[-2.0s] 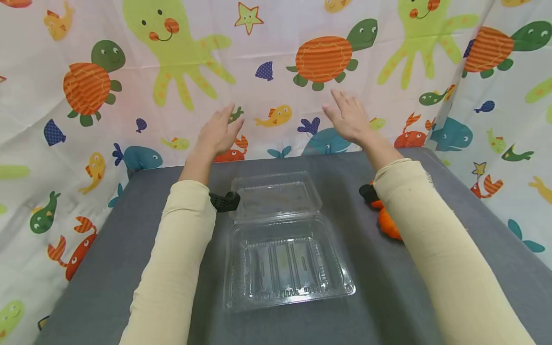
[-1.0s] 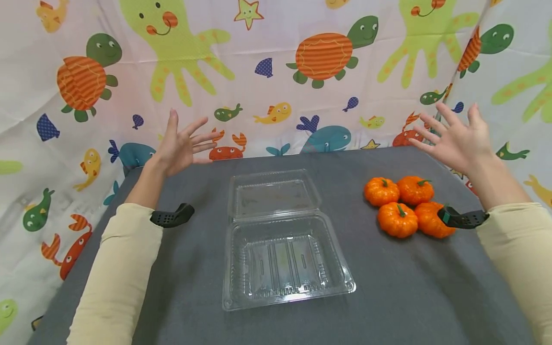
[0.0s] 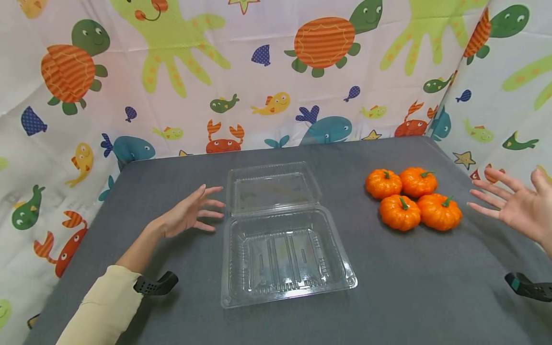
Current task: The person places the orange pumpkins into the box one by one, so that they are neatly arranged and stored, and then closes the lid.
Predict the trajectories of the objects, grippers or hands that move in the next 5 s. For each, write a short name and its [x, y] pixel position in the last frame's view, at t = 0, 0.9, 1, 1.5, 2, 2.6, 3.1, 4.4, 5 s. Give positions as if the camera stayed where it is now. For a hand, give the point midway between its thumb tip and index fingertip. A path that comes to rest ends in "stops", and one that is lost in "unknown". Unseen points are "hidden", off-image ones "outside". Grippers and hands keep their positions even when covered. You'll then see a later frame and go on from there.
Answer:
clear plastic clamshell box: [281, 232] [282, 229] [282, 228] [282, 227] [285, 224] [289, 216] [289, 212] [291, 211] [289, 220]
small orange pumpkin: [440, 212] [440, 212] [438, 210] [438, 210] [456, 187] [422, 161] [376, 152] [282, 181] [271, 201]
left hand: [217, 187] [243, 209] [242, 208] [243, 208] [247, 204] [250, 196] stops
right hand: [506, 172] [445, 199] [446, 201] [443, 201] [463, 182] [437, 157] [384, 146] [286, 177] [272, 198]

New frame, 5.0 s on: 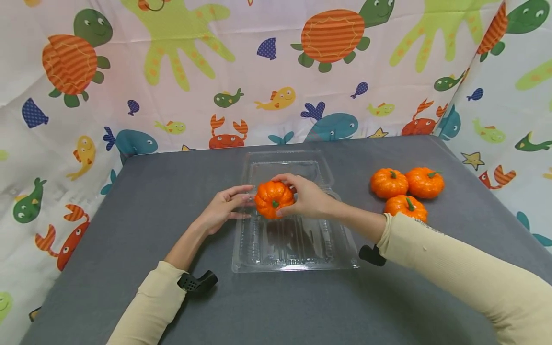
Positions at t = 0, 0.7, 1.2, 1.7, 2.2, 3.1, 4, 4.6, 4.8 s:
clear plastic clamshell box: [292, 218] [295, 204] stops
small orange pumpkin: [274, 199] [269, 210] stops
right hand: [276, 196] [272, 207] [275, 207] [278, 203] [302, 176] [380, 145] [436, 169] [421, 192] [415, 195]

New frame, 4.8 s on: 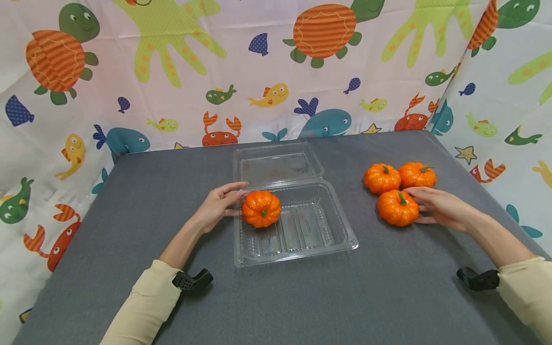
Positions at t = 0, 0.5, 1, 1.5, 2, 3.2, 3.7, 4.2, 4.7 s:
small orange pumpkin: [398, 208] [398, 211] [399, 214] [401, 213] [400, 200] [352, 177] [326, 187] [306, 196] [285, 211]
right hand: [407, 190] [408, 199] [409, 205] [411, 203] [410, 193] [363, 171] [338, 181] [318, 191] [298, 205]

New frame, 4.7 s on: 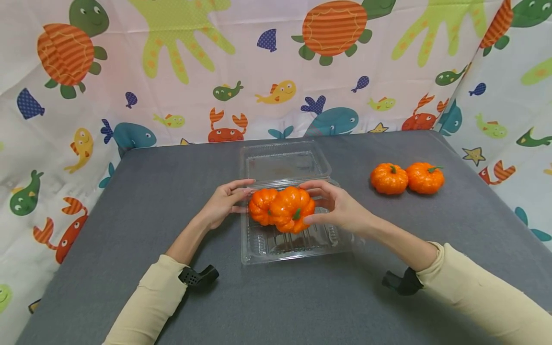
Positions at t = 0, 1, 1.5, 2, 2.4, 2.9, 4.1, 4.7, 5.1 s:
small orange pumpkin: [292, 210] [274, 231] stops
right hand: [304, 204] [282, 229] [279, 234] [279, 232] [285, 221] [312, 179] [402, 147] [444, 153] [454, 164]

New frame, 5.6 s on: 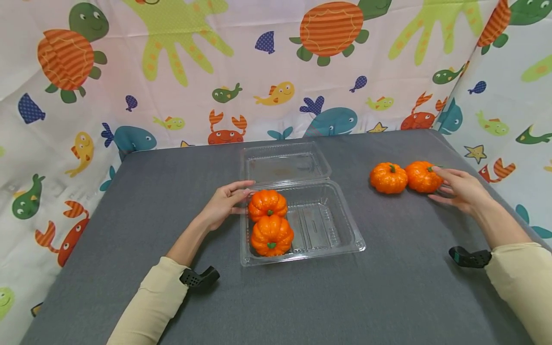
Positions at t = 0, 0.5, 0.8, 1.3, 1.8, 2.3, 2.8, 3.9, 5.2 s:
small orange pumpkin: [423, 176] [422, 177] [425, 176] [437, 168] [424, 152] [402, 154] [376, 161] [329, 180] [305, 201]
right hand: [436, 166] [429, 168] [433, 167] [445, 158] [429, 144] [406, 147] [381, 156] [333, 177] [305, 199]

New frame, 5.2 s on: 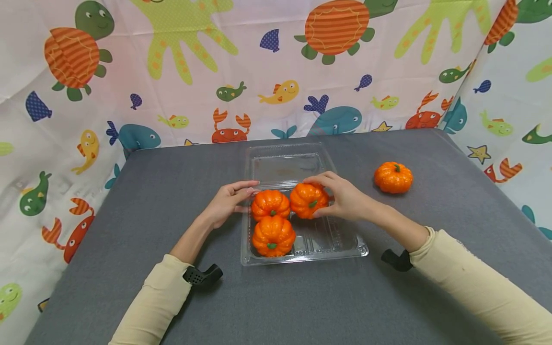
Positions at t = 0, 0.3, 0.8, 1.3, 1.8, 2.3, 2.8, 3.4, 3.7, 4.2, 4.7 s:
right hand: [310, 199] [309, 201] [311, 201] [317, 195] [340, 161] [376, 141] [411, 137] [404, 155] [398, 163] [397, 174] [396, 178]

